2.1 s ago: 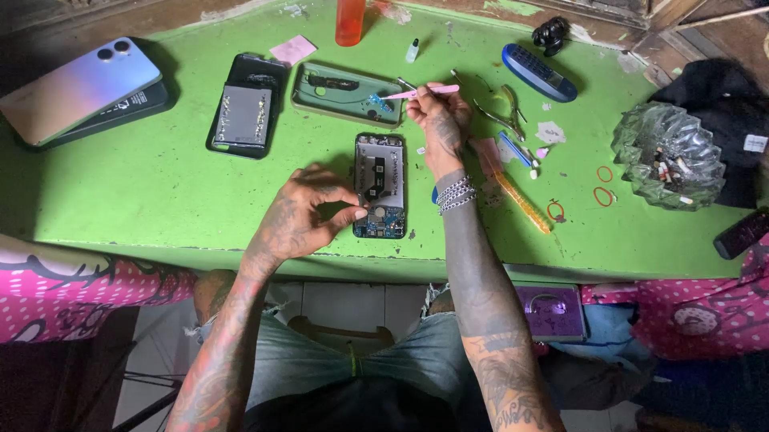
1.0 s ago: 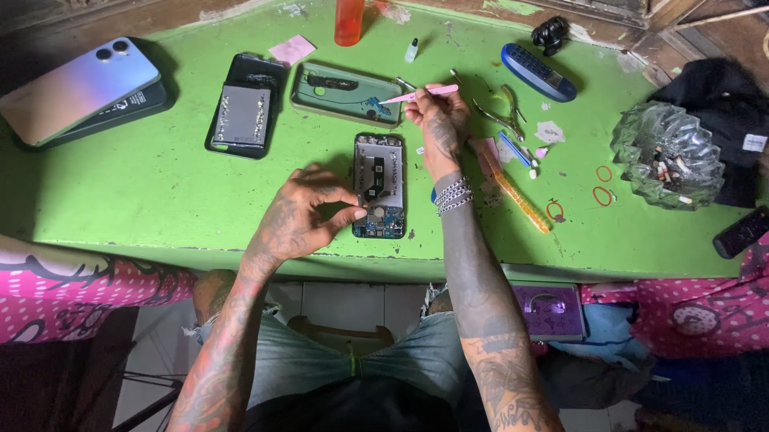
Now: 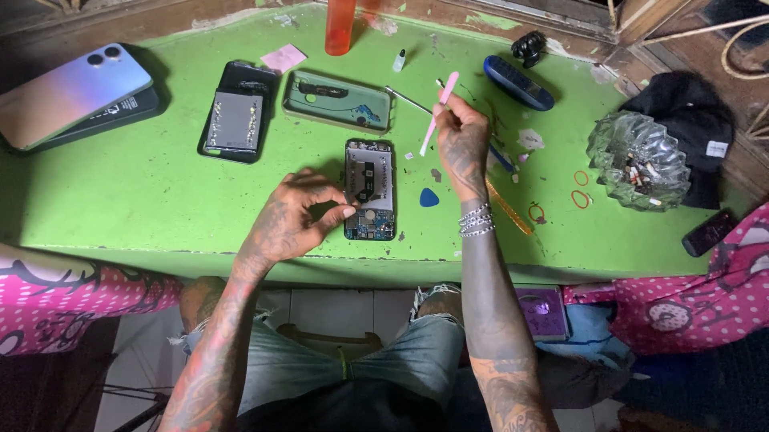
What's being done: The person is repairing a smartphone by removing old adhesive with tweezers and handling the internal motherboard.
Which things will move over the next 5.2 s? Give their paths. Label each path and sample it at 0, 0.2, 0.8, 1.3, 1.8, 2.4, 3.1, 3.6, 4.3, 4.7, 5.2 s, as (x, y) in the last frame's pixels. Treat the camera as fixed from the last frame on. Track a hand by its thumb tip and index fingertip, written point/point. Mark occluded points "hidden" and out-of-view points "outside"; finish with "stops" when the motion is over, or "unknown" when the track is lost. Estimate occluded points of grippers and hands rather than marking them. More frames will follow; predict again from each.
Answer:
pink tweezers: (440, 112) (424, 129) (422, 147) stops
left hand: (354, 211)/(355, 208) (352, 206)/(353, 205) (356, 209)/(360, 203) (360, 210)/(363, 206) (362, 218)/(364, 214) (365, 221)/(365, 215) (362, 228)/(364, 219) (358, 248)/(356, 208) (361, 245)/(355, 213) stops
right hand: (435, 108)/(433, 98) (422, 135)/(422, 122) (382, 158)/(385, 150) (357, 201)/(361, 186) (361, 204)/(362, 197) (363, 206)/(363, 201) (360, 215)/(365, 202) (371, 213)/(365, 197) (364, 217)/(364, 201) stops

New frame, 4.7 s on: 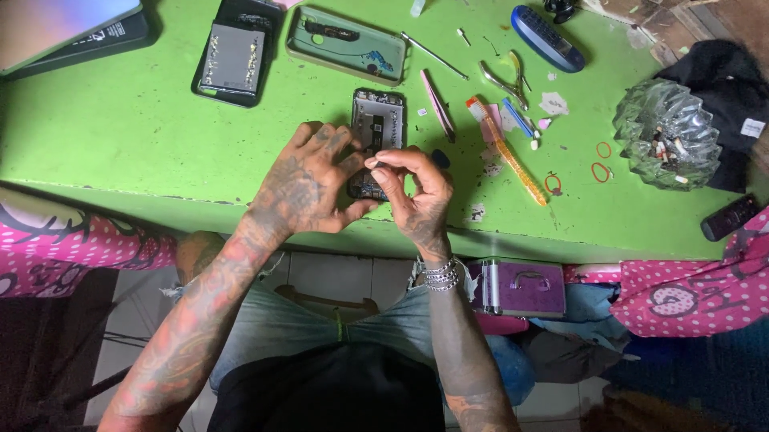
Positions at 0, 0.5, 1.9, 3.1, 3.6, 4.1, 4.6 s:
left hand: (371, 206)/(358, 168) (370, 205)/(361, 172) (364, 208)/(358, 171) (349, 203)/(351, 166) stops

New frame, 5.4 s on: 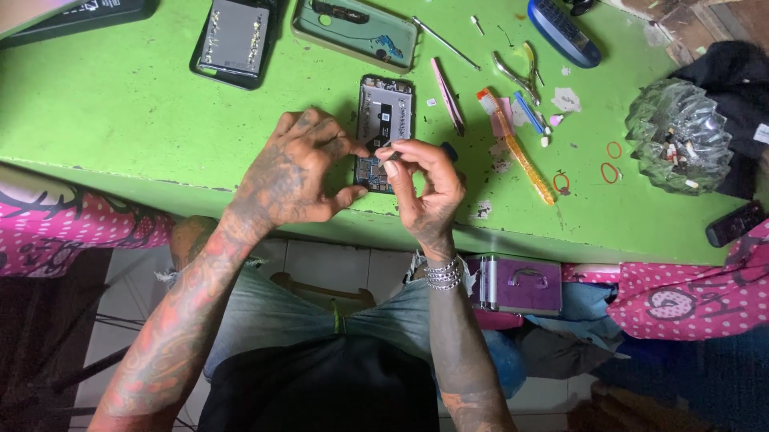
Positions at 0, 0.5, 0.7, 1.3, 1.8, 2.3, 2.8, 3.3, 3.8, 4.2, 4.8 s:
pink tweezers: (447, 94) (447, 94) (447, 94) (447, 94) (447, 94) (448, 91) (436, 128) (428, 156) (421, 158) stops
small black screwdriver: (392, 156) (391, 157) (391, 156) (502, 117) (496, 117) (490, 117) stops
right hand: (388, 161)/(390, 143) (383, 159)/(385, 144) (384, 160)/(387, 144) (489, 126)/(505, 104) (470, 116)/(468, 111) (453, 109)/(455, 108) (413, 156)/(422, 133) (401, 166)/(406, 156) stops

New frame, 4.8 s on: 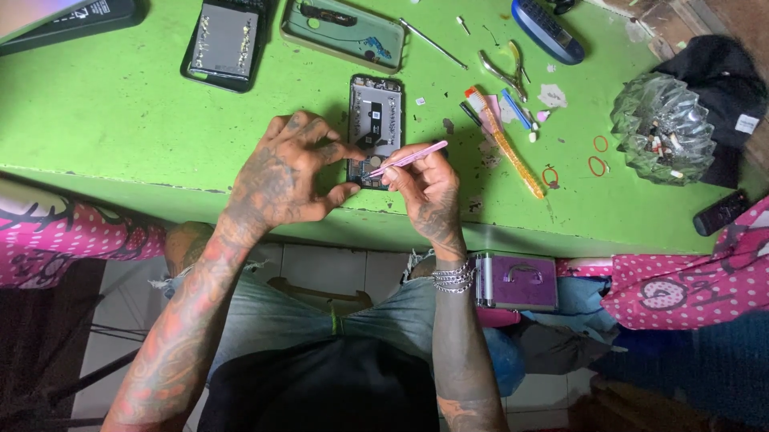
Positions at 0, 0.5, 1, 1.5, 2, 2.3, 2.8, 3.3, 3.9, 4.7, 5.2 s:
pink tweezers: (408, 158) (415, 156) (426, 143) (416, 145) (415, 146) (418, 145) (421, 140) (421, 139) (419, 141) (425, 144) (425, 144)
right hand: (387, 168)/(393, 158) (392, 164)/(399, 156) (410, 146)/(413, 137) (403, 146)/(406, 139) (402, 147)/(405, 140) (404, 145)/(407, 137) (405, 142)/(410, 133) (405, 141)/(409, 132) (405, 143)/(408, 133) stops

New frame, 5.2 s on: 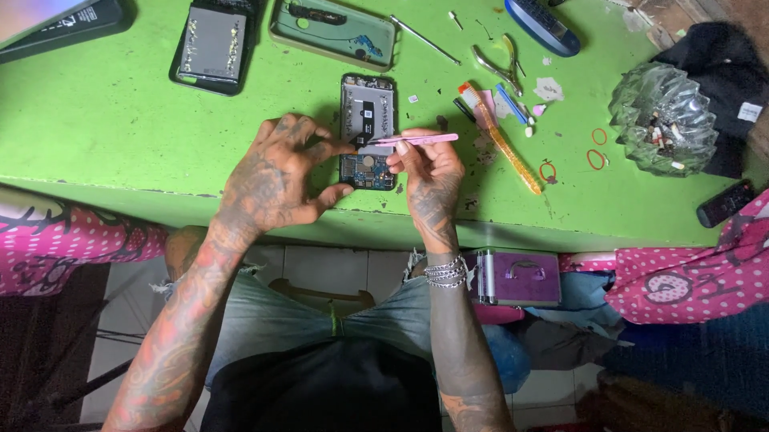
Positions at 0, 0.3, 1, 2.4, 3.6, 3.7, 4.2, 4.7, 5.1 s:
pink tweezers: (416, 140) (415, 140) (415, 140) (393, 25) (471, 95) (460, 113) (443, 125) (444, 121) (447, 129)
right hand: (399, 141)/(404, 134) (399, 142)/(402, 135) (398, 142)/(402, 135) (376, 28)/(381, 21) (469, 122)/(465, 101) (464, 125)/(458, 107) (447, 136)/(445, 125) (447, 135)/(447, 124) (463, 133)/(461, 125)

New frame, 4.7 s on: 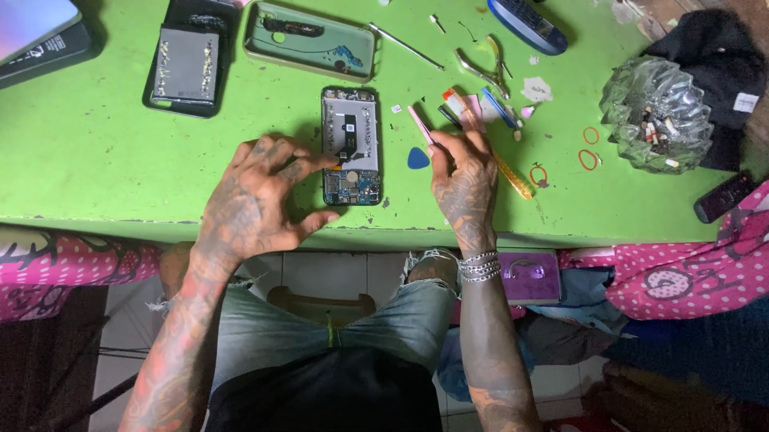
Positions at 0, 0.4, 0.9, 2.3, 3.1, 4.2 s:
orange toothbrush: (493, 155) (493, 155) (491, 148) (409, 209) (432, 205) (397, 210)
left hand: (330, 218)/(331, 161) (334, 222)/(330, 163) (335, 222)/(332, 166) (339, 225)/(336, 181) (343, 239)/(333, 180) (339, 241)/(333, 178)
right hand: (432, 145)/(431, 134) (447, 143)/(446, 134) (507, 154)/(511, 146) (435, 221)/(429, 213) (459, 218)/(453, 207) (429, 220)/(419, 214)

